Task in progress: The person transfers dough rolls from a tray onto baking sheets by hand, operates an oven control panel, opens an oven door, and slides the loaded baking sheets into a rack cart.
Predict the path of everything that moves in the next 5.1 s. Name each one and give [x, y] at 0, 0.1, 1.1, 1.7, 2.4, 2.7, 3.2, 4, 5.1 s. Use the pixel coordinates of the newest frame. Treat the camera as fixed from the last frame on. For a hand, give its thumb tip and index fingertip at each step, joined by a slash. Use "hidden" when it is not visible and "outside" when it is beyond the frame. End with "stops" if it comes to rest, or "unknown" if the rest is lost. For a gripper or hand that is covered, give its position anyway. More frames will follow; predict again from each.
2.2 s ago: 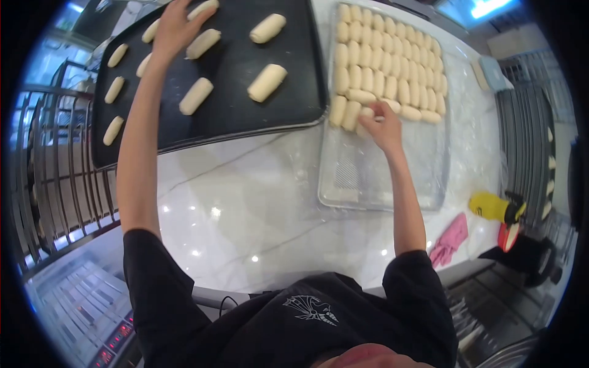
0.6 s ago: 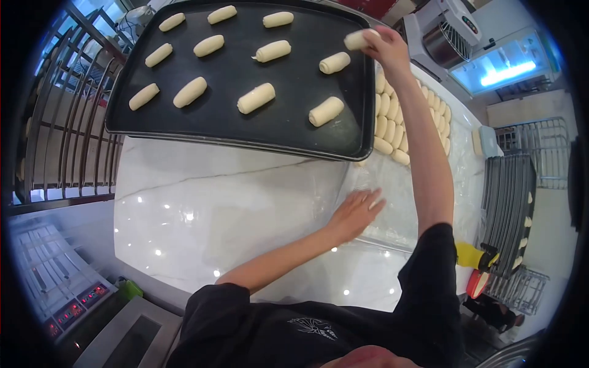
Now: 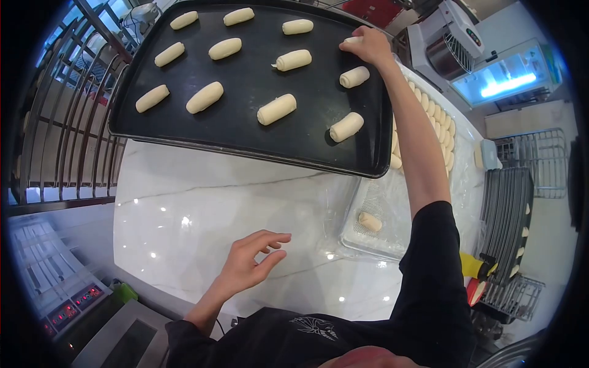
black baking sheet: [258, 85] [258, 85] [261, 68] [273, 148] [203, 274] [146, 299] [90, 289] [65, 220] [47, 121]
left hand: [283, 255]/[290, 240] [279, 253]/[286, 239] [253, 299]/[258, 286] [215, 258]/[228, 241] outside/[174, 363] outside [83, 350]/[88, 346] [29, 253]/[35, 250] [43, 213]/[51, 207]
right hand: [341, 44]/[356, 33] [341, 44]/[357, 33] [387, 120]/[393, 120] [330, 301]/[332, 289] [297, 347]/[292, 327] [204, 367]/[204, 352] [101, 341]/[103, 332] [65, 287]/[69, 278] [181, 350]/[186, 343]

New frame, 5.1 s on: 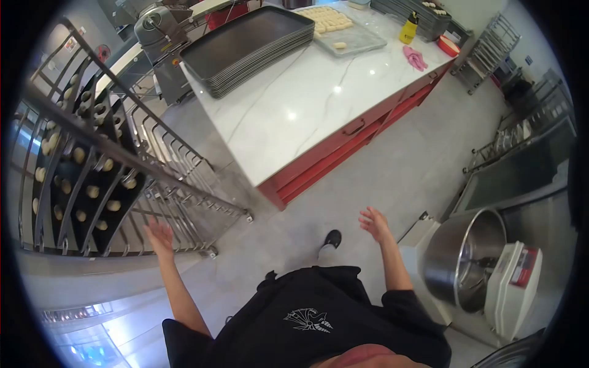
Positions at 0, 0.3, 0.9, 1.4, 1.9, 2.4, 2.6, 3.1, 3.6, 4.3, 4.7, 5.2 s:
dough roll: [340, 45] [340, 45] [340, 45] [340, 45] [337, 29] [323, 24] [321, 23] [287, 51] [216, 59] [216, 64] stops
dough roll: [317, 34] [317, 34] [317, 34] [317, 34] [317, 34] [317, 34] [316, 37] [320, 35] [282, 15] [240, 51] stops
left hand: [146, 226]/[155, 220] [301, 171]/[303, 172] [308, 35]/[297, 23] [299, 34]/[292, 31] [312, 27]/[307, 22] [325, 19]/[318, 20] [322, 18]/[316, 19] [293, 44]/[284, 49] [222, 59]/[212, 55] [219, 63]/[212, 59] [236, 49]/[227, 43] [275, 43]/[271, 38]
right hand: [369, 207]/[366, 207] [401, 171]/[397, 174] [397, 111]/[396, 106] [357, 41]/[354, 38] [338, 29]/[335, 27] [318, 28]/[321, 32] [311, 33]/[317, 37] [316, 32]/[319, 28] [281, 10]/[275, 13] [245, 47]/[235, 48] [255, 40]/[245, 36] [349, 27]/[346, 22]

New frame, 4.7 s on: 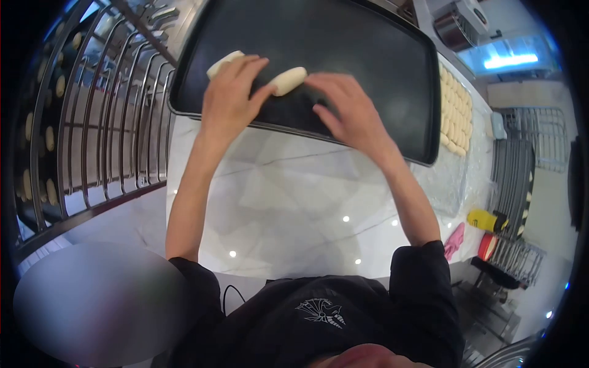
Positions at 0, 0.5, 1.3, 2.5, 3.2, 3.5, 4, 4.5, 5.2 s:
dough roll: [461, 152] [461, 152] [461, 155] [358, 100] [359, 99] [360, 100] [354, 99] stops
dough roll: [453, 147] [453, 147] [453, 147] [454, 149] [474, 150] [425, 136] [422, 136] [422, 136] [417, 129]
left hand: [270, 86]/[265, 57] [335, 175]/[343, 155] [438, 239]/[445, 229] [364, 115]/[363, 90] [366, 116]/[359, 95] [354, 120]/[358, 98] [343, 110]/[362, 98] [339, 109]/[361, 98] [370, 114]/[372, 91]
right hand: [322, 106]/[312, 80] [457, 170]/[464, 162] [458, 159]/[465, 154] [452, 154]/[458, 145] [469, 155]/[473, 143] [423, 138]/[418, 121] [374, 103]/[369, 86] [378, 97]/[370, 80] [416, 136]/[417, 122]

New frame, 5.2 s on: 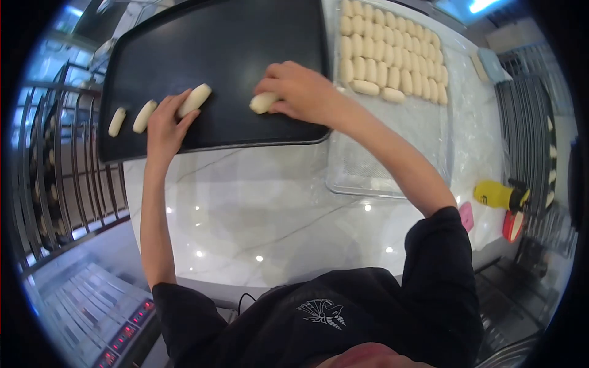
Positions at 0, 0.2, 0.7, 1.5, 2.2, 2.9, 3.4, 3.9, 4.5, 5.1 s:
dough roll: [266, 101] [265, 101] [276, 94] stops
dough roll: [393, 95] [393, 95] [393, 96] [379, 140] [267, 45] [272, 44] [271, 45] [271, 45] [273, 43] [283, 41]
dough roll: [443, 94] [443, 94] [443, 94] [438, 90] [440, 93] [441, 93] [409, 101] [274, 2] stops
dough roll: [434, 91] [434, 91] [434, 91] [434, 91] [434, 91] [434, 91] [434, 91] [432, 87] [433, 89] [438, 108]
left hand: [198, 114]/[191, 91] [198, 110]/[192, 88] [362, 166]/[373, 137] [389, 141]/[381, 137] [270, 52]/[264, 38] [272, 55]/[272, 38] [417, 127]/[421, 91] [278, 7]/outside [285, 52]/[272, 35] [286, 81]/[271, 61]
right hand: [274, 109]/[262, 92] [272, 108]/[264, 92] [394, 103]/[401, 91] [435, 93]/[438, 90] [437, 85]/[443, 91] [439, 94]/[450, 87] [418, 108]/[416, 91] [431, 83]/[437, 89] [429, 82]/[436, 85] [445, 101]/[446, 95]

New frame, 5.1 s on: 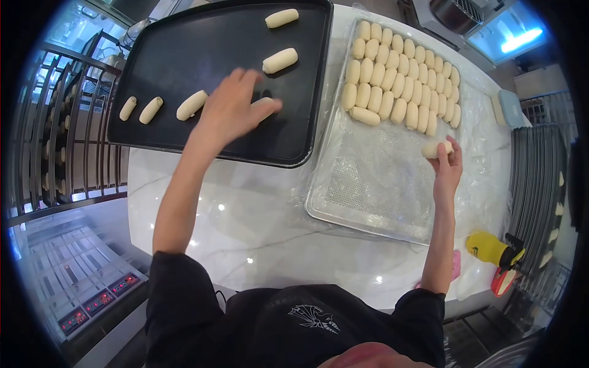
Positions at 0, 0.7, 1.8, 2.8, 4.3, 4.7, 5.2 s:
dough roll: [191, 105] [194, 101] [204, 106] stops
dough roll: [436, 149] [213, 63] stops
dough roll: [399, 110] [399, 110] [399, 110] [399, 110] [394, 120] [343, 102] [231, 18]
left hand: [271, 101]/[260, 80] [200, 105]/[187, 90] [216, 69]/[213, 47] [337, 169]/[364, 131] [394, 110]/[387, 111] [356, 113]/[348, 91] [233, 19]/[227, 12]
right hand: [445, 142]/[450, 136] [205, 56]/[220, 40] [436, 95]/[445, 101] [430, 111]/[433, 117] [404, 129]/[405, 114] [409, 110]/[420, 103] [410, 111]/[416, 103]

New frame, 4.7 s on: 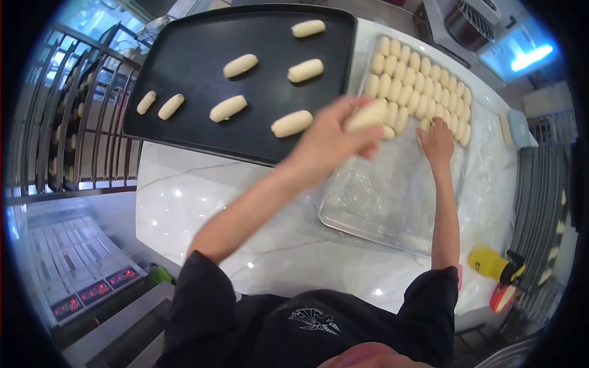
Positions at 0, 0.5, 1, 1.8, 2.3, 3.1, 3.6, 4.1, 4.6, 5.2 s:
dough roll: [366, 116] [257, 23] stops
dough roll: [424, 129] [424, 126] [426, 123] [409, 106] [179, 70] [184, 67] stops
dough roll: [401, 120] [401, 120] [401, 120] [401, 120] [401, 120] [401, 120] [401, 120] [401, 120] [399, 119] [309, 236]
left hand: [382, 128]/[373, 106] [260, 24]/[254, 16] [261, 26]/[257, 17] [171, 180]/[166, 164] [145, 106]/[138, 93] [169, 80]/[167, 71] [164, 123]/[161, 107] [308, 262]/[312, 250] [340, 262]/[347, 251] [294, 248]/[296, 230]
right hand: [423, 127]/[434, 121] [423, 128]/[430, 120] [424, 126]/[434, 116] [410, 104]/[411, 84] [180, 70]/[163, 63] [196, 72]/[194, 48] [224, 94]/[227, 72] [403, 112]/[408, 113] [396, 106]/[405, 113] [316, 229]/[325, 214]

